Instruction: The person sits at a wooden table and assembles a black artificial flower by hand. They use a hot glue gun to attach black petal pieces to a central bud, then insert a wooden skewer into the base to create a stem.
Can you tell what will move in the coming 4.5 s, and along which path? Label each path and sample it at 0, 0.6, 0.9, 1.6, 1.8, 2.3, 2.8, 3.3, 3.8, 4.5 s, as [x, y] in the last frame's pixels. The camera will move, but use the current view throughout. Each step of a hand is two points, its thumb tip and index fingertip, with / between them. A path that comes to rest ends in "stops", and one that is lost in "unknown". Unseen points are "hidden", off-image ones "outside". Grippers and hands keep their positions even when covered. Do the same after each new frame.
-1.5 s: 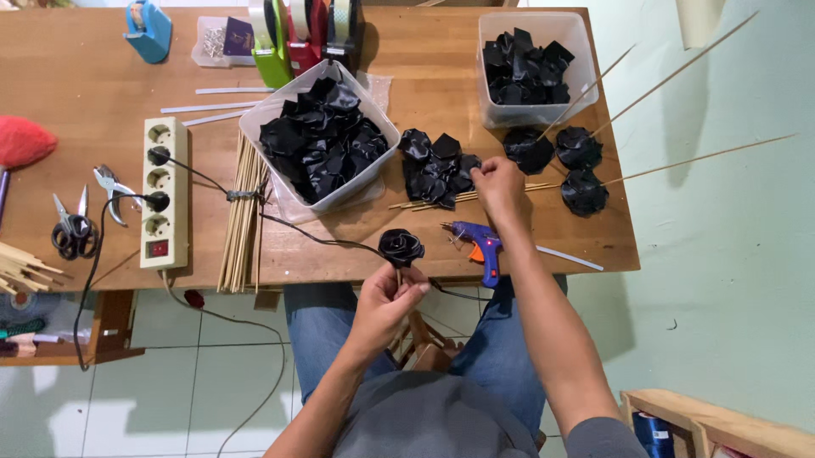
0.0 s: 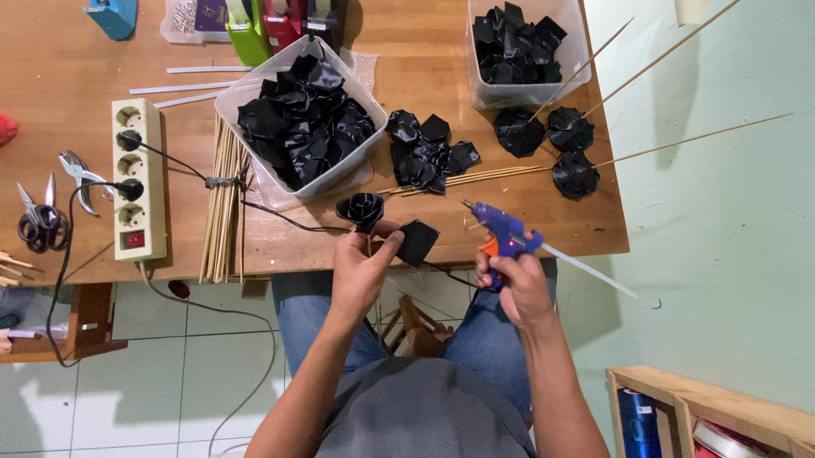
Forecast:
black fabric rose on a skewer: [360, 210] [390, 214] [386, 213] [379, 213] [382, 216] [412, 236] [437, 275] [472, 294] [650, 286] [497, 310]
blue hot glue gun: [502, 232] [474, 283] [477, 284] [499, 277] [503, 273] [504, 260] [478, 230] stops
black fabric petal: [416, 242] [438, 251] [435, 250] [430, 253] [430, 256] [444, 271] [465, 341] [472, 364] [439, 282] [482, 285]
left hand: [399, 235]/[399, 229] [423, 247]/[425, 243] [422, 245]/[425, 240] [419, 245]/[422, 243] [416, 248]/[419, 246] [432, 263]/[420, 271] [462, 316]/[454, 315] [477, 342]/[467, 343] [429, 268]/[430, 274] [469, 278]/[460, 286]
right hand: [489, 259]/[485, 243] [460, 286]/[471, 289] [463, 288]/[478, 293] [487, 278]/[503, 293] [492, 276]/[509, 295] [492, 263]/[501, 279] [485, 253]/[486, 238] [456, 326]/[444, 315] [598, 276]/[599, 280] [508, 310]/[505, 301]

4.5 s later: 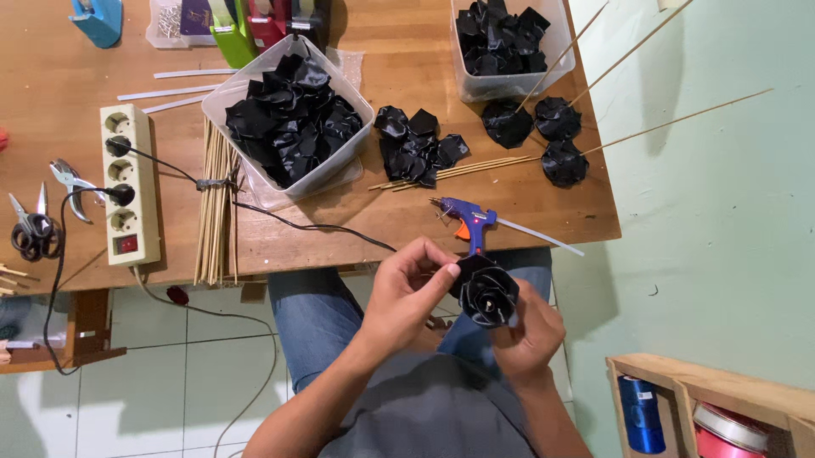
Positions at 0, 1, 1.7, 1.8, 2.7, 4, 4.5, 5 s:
black fabric rose on a skewer: [488, 296] [466, 288] [447, 312] [446, 316] [437, 327] [466, 289] [391, 252] [372, 234]
left hand: [457, 265]/[449, 274] [443, 303]/[468, 233] [443, 310]/[473, 272] [449, 311]/[473, 297] [448, 317]/[456, 316] [452, 302]/[466, 289] [390, 270]/[403, 266] [380, 261]/[387, 258]
right hand: [499, 297]/[495, 288] [478, 294]/[476, 295] [479, 298]/[474, 289] [477, 293]/[472, 288] [462, 306]/[458, 308] [466, 302]/[466, 290] [459, 188]/[457, 184] [460, 148]/[461, 145]

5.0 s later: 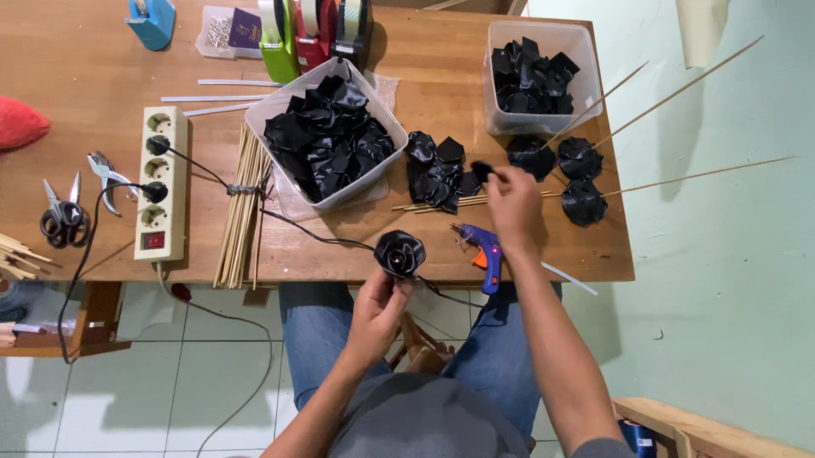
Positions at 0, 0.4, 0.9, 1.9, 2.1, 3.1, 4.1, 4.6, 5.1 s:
black fabric rose on a skewer: [400, 253] [411, 238] [398, 240] [391, 235] [392, 233] [412, 241] [417, 249] [435, 265] [438, 280]
blue hot glue gun: [481, 244] [481, 244] [481, 244] [511, 261] [517, 272] [490, 306] [511, 299] [514, 286] [493, 243]
black fabric petal: [483, 172] [461, 257] [436, 269] [431, 268] [433, 266] [449, 269] [449, 278] [458, 290] [468, 332]
left hand: [405, 281]/[412, 278] [437, 261]/[430, 256] [420, 265]/[421, 258] [411, 257]/[414, 255] [415, 256]/[417, 252] [422, 265]/[419, 269] [421, 272]/[417, 278] [431, 280]/[432, 281] [462, 306]/[443, 315]
right hand: [490, 179]/[491, 175] [475, 258]/[476, 258] [505, 270]/[503, 273] [485, 289]/[491, 267] [503, 284]/[493, 274] [474, 309]/[484, 317] [500, 298]/[511, 317] [506, 286]/[507, 300] [507, 258]/[519, 252]

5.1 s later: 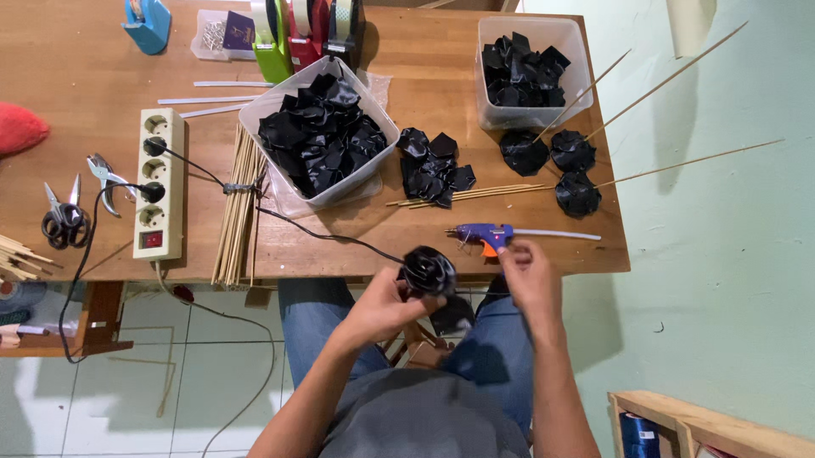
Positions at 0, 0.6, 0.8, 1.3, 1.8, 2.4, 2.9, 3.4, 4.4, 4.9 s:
black fabric rose on a skewer: [428, 271] [490, 317] [626, 274] [532, 327] [493, 329] [468, 336] [468, 327] [466, 307] [451, 320] [440, 335]
black fabric petal: [451, 316] [477, 373] [462, 324] [446, 278] [468, 297] [450, 309] hidden hidden hidden hidden
left hand: [452, 296]/[433, 305] [478, 354]/[452, 355] [456, 317]/[457, 315] [430, 263]/[430, 270] [450, 290]/[447, 297] [440, 313]/[437, 319] [437, 325]/[457, 279] [463, 326]/[462, 276] [416, 304]/[441, 281] [443, 303]/[453, 293]
right hand: [500, 250]/[512, 245] [459, 342]/[454, 324] [580, 280]/[598, 253] [510, 318]/[512, 301] [492, 324]/[489, 314] [473, 331]/[468, 325] [477, 322]/[476, 323] [463, 328]/[470, 326] [463, 341]/[455, 308] [447, 337]/[437, 309]

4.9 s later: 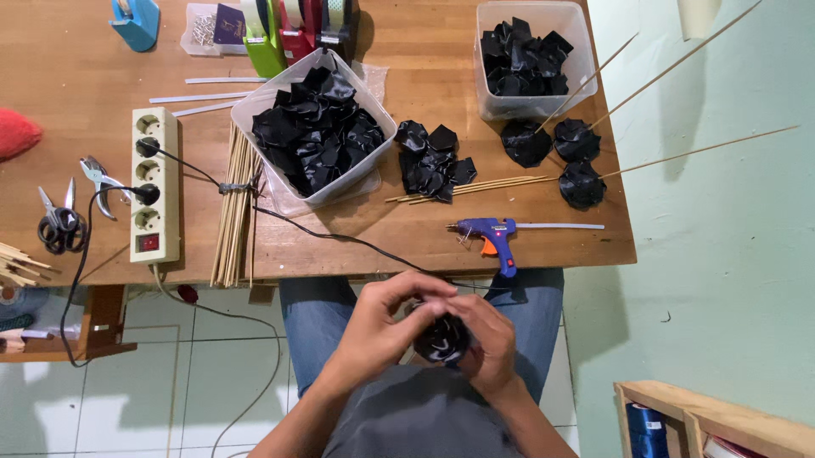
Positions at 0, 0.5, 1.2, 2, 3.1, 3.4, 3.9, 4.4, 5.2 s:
black fabric rose on a skewer: [441, 336] [459, 324] [463, 350] [465, 361] [476, 352] [472, 349] [418, 299] [367, 268] [409, 223]
black fabric petal: [462, 170] [462, 170] [462, 170] [462, 170] [462, 170] [462, 170] [462, 170] [460, 168] [454, 267]
left hand: [443, 303]/[453, 293] [456, 326]/[472, 311] [465, 334]/[480, 333] [470, 339]/[485, 341] [461, 395]/[485, 368] [468, 373]/[480, 337] [406, 309]/[422, 282] [410, 284]/[400, 300] [448, 252]/[444, 261]
right hand: [448, 338]/[437, 309] [451, 346]/[450, 326] [456, 336]/[446, 314] [448, 333]/[435, 318] [454, 341]/[443, 324] [446, 334]/[446, 323] [447, 304]/[428, 286] [457, 177]/[465, 153] [451, 250]/[447, 251]

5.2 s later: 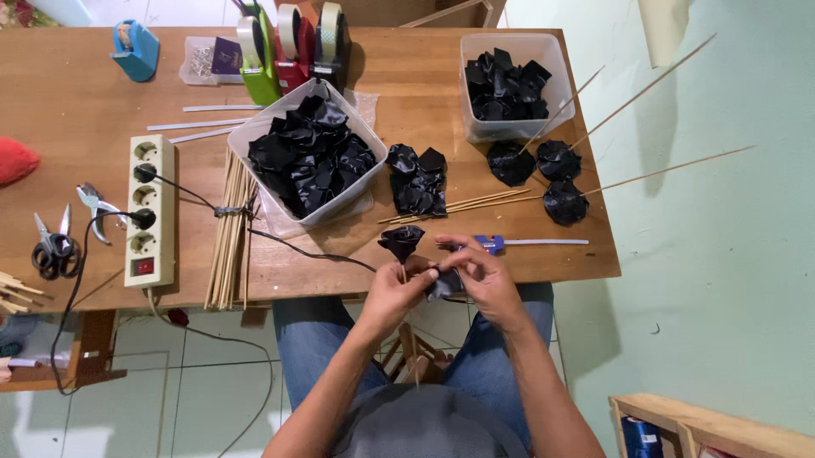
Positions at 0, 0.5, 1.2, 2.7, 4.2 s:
black fabric rose on a skewer: [401, 242] [394, 236] [395, 235] [399, 244] [456, 307]
blue hot glue gun: [486, 244] [483, 247] [476, 293] [491, 293] [495, 247]
black fabric petal: [444, 282] [441, 265] [439, 265] [437, 276] [472, 360]
left hand: [439, 268]/[436, 277] [428, 259]/[430, 256] [424, 260]/[428, 255] [428, 268]/[433, 267] [463, 345]/[467, 323]
right hand: [442, 267]/[439, 268] [485, 274]/[495, 263] [459, 301]/[464, 306] [478, 293]/[488, 313] [447, 337]/[440, 311]

